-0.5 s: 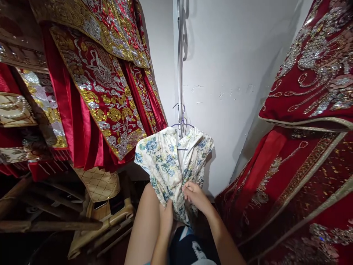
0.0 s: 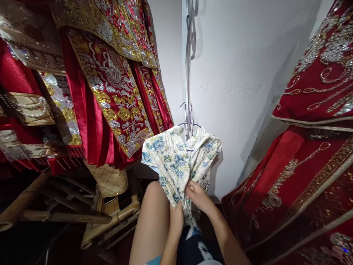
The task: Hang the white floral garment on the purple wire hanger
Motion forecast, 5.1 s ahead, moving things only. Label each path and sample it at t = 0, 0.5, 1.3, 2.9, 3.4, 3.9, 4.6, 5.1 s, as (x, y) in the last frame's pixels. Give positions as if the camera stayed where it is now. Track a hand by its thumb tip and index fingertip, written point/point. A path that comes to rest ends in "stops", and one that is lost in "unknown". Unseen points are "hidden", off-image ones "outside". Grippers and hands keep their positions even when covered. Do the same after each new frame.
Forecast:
white floral garment: (181, 163) (184, 164) (183, 160) (186, 159) (194, 196) (201, 202) (208, 193) (185, 179)
left hand: (182, 199)/(180, 190) (185, 200)/(182, 191) (189, 194)/(188, 186) unknown
right hand: (184, 188)/(187, 191) (188, 186)/(193, 193) (188, 191)/(194, 197) (198, 173)/(202, 179) (201, 179)/(199, 184) (199, 189)/(191, 187) (213, 156)/(217, 157) (197, 152)/(195, 152)

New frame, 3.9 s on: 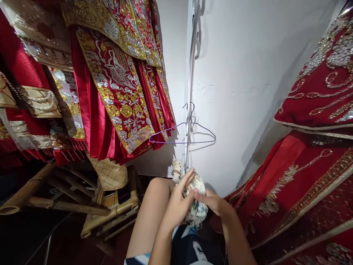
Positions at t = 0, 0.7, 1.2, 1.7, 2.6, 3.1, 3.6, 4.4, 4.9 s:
white floral garment: (196, 200) (203, 192) (182, 177) (189, 170) (203, 179) (197, 176) (208, 170) (190, 185) (145, 198)
purple wire hanger: (185, 132) (185, 132) (185, 132) (185, 132) (194, 127) (191, 128) (202, 119) (165, 131) (175, 124)
left hand: (195, 186)/(193, 168) (184, 193)/(175, 199) (146, 171)/(149, 174) (162, 138)/(168, 138) (170, 129)/(165, 135) (165, 133)/(166, 135) (188, 123)/(182, 128) (151, 116)/(163, 128) unknown
right hand: (195, 188)/(187, 185) (210, 157)/(214, 158) (196, 152)/(194, 152) (216, 149)/(217, 152) unknown

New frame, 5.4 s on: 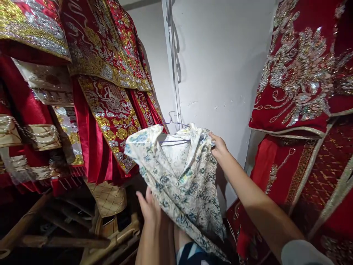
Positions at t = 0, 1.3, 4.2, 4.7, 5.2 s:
white floral garment: (185, 180) (175, 178) (200, 218) (208, 218) (207, 227)
purple wire hanger: (175, 134) (178, 149) stops
left hand: (142, 195)/(159, 180) (175, 206)/(174, 202) (188, 191)/(192, 196) (185, 183)/(192, 179) unknown
right hand: (207, 132)/(208, 136) (180, 195)/(184, 199) (195, 187)/(190, 198) (191, 200)/(188, 199) (206, 216)/(215, 215)

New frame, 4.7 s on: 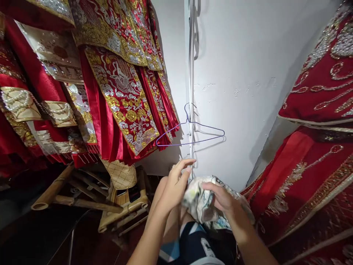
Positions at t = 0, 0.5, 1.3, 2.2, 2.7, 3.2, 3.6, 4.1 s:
white floral garment: (214, 204) (214, 213) (186, 172) (197, 171) (201, 161) (200, 170) (190, 198) (192, 171)
purple wire hanger: (189, 133) (189, 133) (189, 133) (191, 128) (194, 125) (193, 130) (155, 151) (191, 134)
right hand: (199, 185)/(195, 184) (214, 203)/(223, 202) (204, 147)/(202, 149) (220, 135)/(218, 127) unknown

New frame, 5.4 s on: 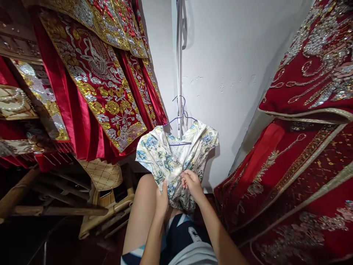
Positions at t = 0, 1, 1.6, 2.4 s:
white floral garment: (178, 162) (177, 162) (185, 158) (186, 158)
left hand: (167, 178)/(167, 176) (166, 184)/(155, 181) (190, 191)/(190, 195) (167, 118)/(169, 120)
right hand: (181, 172)/(182, 178) (185, 174)/(188, 181) (186, 129)/(191, 134) (185, 138)/(188, 142)

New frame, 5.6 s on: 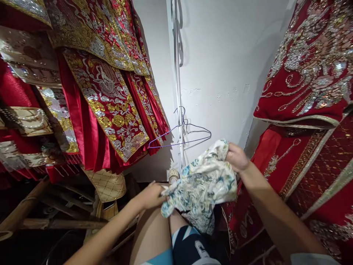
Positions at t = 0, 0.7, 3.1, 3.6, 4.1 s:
white floral garment: (201, 185) (183, 174) hidden hidden (181, 172)
left hand: (172, 200)/(164, 199) (143, 168)/(147, 167) unknown
right hand: (220, 142)/(220, 149) (197, 148)/(203, 151) (219, 205)/(206, 172) (214, 190)/(204, 188) (198, 185)/(196, 190)

